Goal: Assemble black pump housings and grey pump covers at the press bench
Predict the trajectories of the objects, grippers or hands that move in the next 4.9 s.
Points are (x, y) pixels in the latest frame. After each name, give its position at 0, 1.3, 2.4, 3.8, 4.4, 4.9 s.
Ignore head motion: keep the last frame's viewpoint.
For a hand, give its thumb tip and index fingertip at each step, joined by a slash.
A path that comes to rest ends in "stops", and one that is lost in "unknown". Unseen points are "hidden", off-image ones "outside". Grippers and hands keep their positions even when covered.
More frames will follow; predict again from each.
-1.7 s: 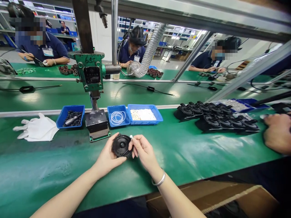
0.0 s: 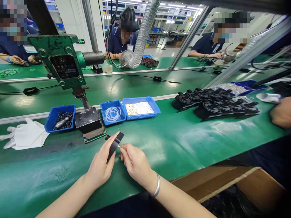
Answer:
black pump housing: (114, 146) (121, 143) (78, 118) hidden (119, 140) (120, 140)
small white shaft pin: (120, 147) (122, 144) (81, 121) hidden (118, 145) (117, 143)
grey pump cover: hidden outside outside outside (17, 171) (71, 162)
left hand: (114, 153)/(116, 136) (118, 150)/(115, 132) (88, 128)/(75, 108) (61, 138)/(48, 116) unknown
right hand: (123, 150)/(122, 156) (131, 133)/(115, 137) (74, 123)/(63, 111) unknown

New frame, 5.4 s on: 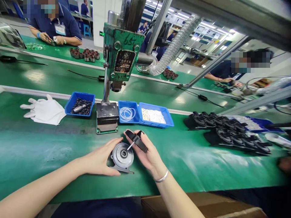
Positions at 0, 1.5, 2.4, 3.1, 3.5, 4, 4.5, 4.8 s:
black pump housing: (137, 140) (124, 155) (124, 155) (124, 156) (125, 156) (107, 106) (111, 101) (111, 99)
grey pump cover: (123, 156) (118, 159) (117, 160) (117, 161) (121, 163) (104, 115) (109, 110) (109, 107)
press lever with red knob: (159, 24) hidden hidden hidden hidden outside (184, 78) (194, 65)
left hand: (120, 176)/(123, 139) (121, 179)/(117, 135) (121, 177)/(116, 134) (120, 178)/(119, 137) (121, 178)/(126, 150) (108, 122)/(108, 97) (110, 114)/(112, 93) (110, 114)/(110, 93)
right hand: (141, 133)/(136, 133) (123, 156)/(123, 146) (123, 156)/(124, 149) (122, 157)/(124, 148) (126, 154)/(129, 136) unknown

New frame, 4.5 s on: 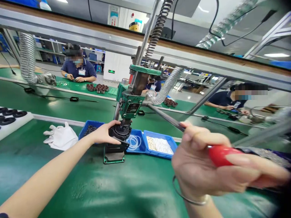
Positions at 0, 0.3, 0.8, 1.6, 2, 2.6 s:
black pump housing: (121, 132) (120, 130) (119, 131) (130, 183) (130, 181) (130, 181)
grey pump cover: (119, 140) (118, 137) (118, 139) (126, 192) stops
press lever with red knob: (175, 123) (178, 113) (167, 122) (156, 81) stops
left hand: (120, 144)/(121, 125) (119, 144)/(119, 124) (117, 144)/(118, 124) (129, 206)/(130, 175) (127, 212)/(124, 166) outside/(124, 169)
right hand: (252, 159)/(222, 143) (248, 143)/(246, 144) (200, 150)/(286, 173) (146, 175)/(148, 157) (127, 177)/(136, 160) (127, 185)/(138, 160)

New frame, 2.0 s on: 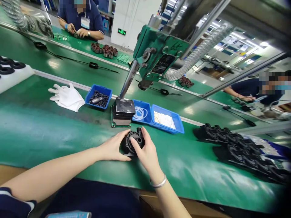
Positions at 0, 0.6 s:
left hand: (130, 161)/(130, 130) (135, 167)/(130, 133)

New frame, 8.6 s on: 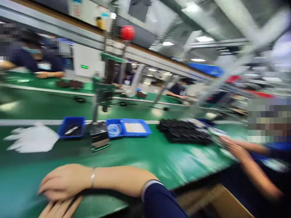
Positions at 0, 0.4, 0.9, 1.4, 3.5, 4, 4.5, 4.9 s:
bunch of grey pump covers: hidden hidden hidden hidden hidden (25, 201) (21, 201) (13, 201)
left hand: (82, 210)/(99, 191) outside unknown
right hand: (48, 198)/(46, 194) (24, 201)/(13, 209) outside outside outside (60, 195)/(18, 197) (54, 197)/(27, 197) (50, 191)/(19, 189)

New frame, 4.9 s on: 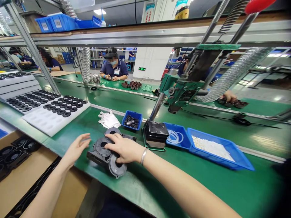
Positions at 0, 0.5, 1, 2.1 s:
bunch of grey pump covers: (109, 153) (106, 149) (111, 151) (93, 141)
left hand: (92, 142)/(92, 136) (96, 148)/(110, 135) (106, 143)/(114, 134) (91, 144)/(101, 130)
right hand: (117, 161)/(104, 148) (117, 156)/(121, 141) (122, 151)/(123, 145) (112, 142)/(103, 138)

